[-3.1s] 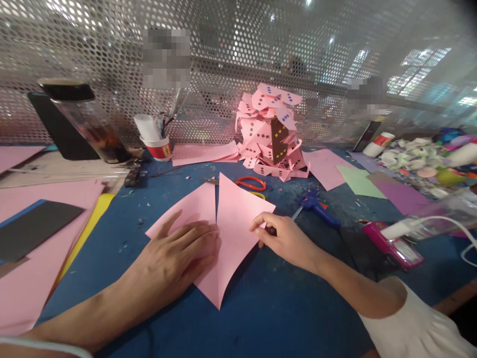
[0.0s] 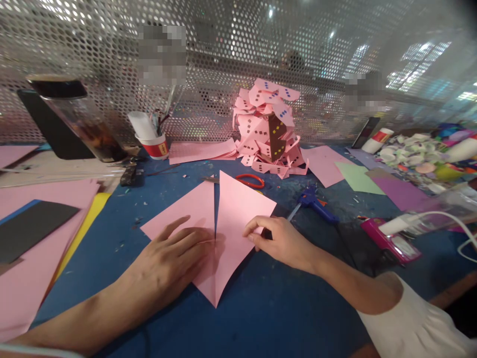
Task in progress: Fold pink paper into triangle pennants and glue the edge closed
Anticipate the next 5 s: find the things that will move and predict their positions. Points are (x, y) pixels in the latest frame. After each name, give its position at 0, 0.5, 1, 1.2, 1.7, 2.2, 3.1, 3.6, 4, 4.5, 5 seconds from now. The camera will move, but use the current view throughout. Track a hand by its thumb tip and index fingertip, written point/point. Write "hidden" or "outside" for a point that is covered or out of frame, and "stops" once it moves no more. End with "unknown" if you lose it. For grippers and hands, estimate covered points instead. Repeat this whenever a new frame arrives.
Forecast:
pink paper triangle: (236, 222) (235, 221) (234, 216) (234, 215) (234, 216) (237, 216) (236, 211) (236, 213) (239, 213) (239, 213) (238, 209)
left hand: (203, 253)/(220, 248) (203, 258)/(223, 252) (204, 260)/(222, 255) (205, 260)/(223, 253) (204, 258)/(225, 254) (204, 257)/(223, 253) (208, 266)/(225, 260) (209, 264)/(226, 259) (207, 266)/(224, 261) (207, 263)/(227, 255) (209, 267)/(226, 261)

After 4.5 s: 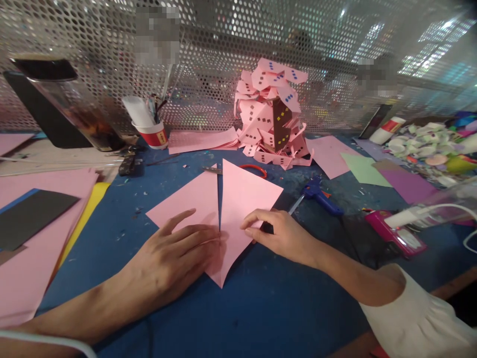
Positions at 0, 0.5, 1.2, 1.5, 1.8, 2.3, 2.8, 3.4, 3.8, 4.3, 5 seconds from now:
pink paper triangle: (241, 204) (239, 200) (242, 202) (242, 199) (242, 198) (242, 198) (243, 199) (242, 197) stops
left hand: (208, 253)/(228, 245) (210, 257)/(227, 251) (210, 255)/(226, 252) (209, 258)/(224, 252) (211, 259)/(225, 255) (209, 258)/(226, 255) (208, 258)/(225, 255) (208, 257)/(226, 252) (209, 257)/(228, 250) (210, 258)/(227, 253) (210, 258)/(226, 258)

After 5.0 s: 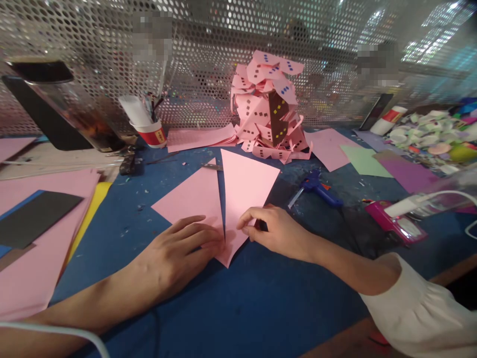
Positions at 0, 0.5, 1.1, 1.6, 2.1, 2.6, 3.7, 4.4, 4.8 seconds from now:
pink paper triangle: (243, 189) (244, 194) (246, 195) (248, 195) stops
left hand: (211, 250)/(227, 250) (210, 257)/(229, 254) (212, 259)/(230, 255) (211, 262)/(230, 256) (210, 261)/(228, 261) (210, 263)/(228, 261) (207, 266)/(228, 265) stops

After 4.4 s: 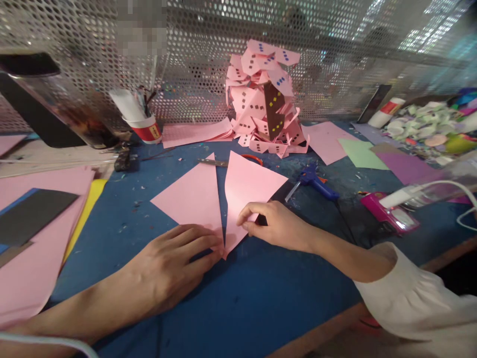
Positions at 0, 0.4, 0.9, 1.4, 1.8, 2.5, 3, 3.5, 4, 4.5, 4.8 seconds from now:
pink paper triangle: (247, 190) (247, 190) (248, 190) (249, 191) (249, 192) (255, 194) (255, 194) (254, 194) (257, 193) stops
right hand: (245, 225)/(238, 227) (246, 225)/(239, 227) (240, 228)/(236, 228) (244, 229)/(236, 231) (246, 230)/(237, 233) (247, 230)/(239, 233) (247, 232)/(239, 235) (247, 233)/(240, 235) (250, 233)/(242, 235) (253, 233)/(243, 234) (254, 232)/(243, 234)

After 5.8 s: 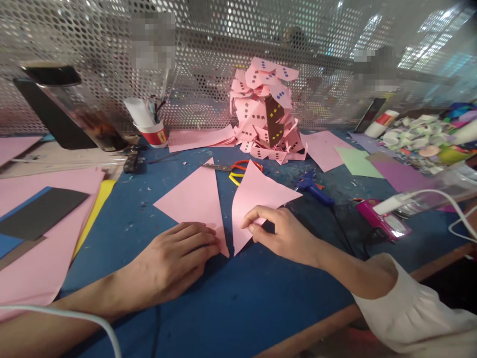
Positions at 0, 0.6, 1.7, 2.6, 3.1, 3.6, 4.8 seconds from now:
pink paper triangle: (258, 199) (243, 222) (220, 199) (235, 231) (234, 229) (235, 229) (236, 224)
pink paper triangle: (197, 201) (194, 187) stops
scissors with red and yellow handles: (234, 170) (234, 170) (234, 170) (235, 171) (239, 169) (245, 169) (253, 163)
left hand: (205, 255)/(227, 251) (207, 239)/(213, 218) (195, 212)/(190, 185) (206, 232)/(214, 216) (204, 232)/(213, 217) (203, 231)/(213, 217) (204, 238)/(215, 219)
right hand: (252, 227)/(244, 230) (255, 260)/(237, 269) (258, 224)/(240, 219) (251, 179)/(249, 170) (256, 174)/(255, 171) (257, 172)/(258, 169) (238, 185)/(241, 191)

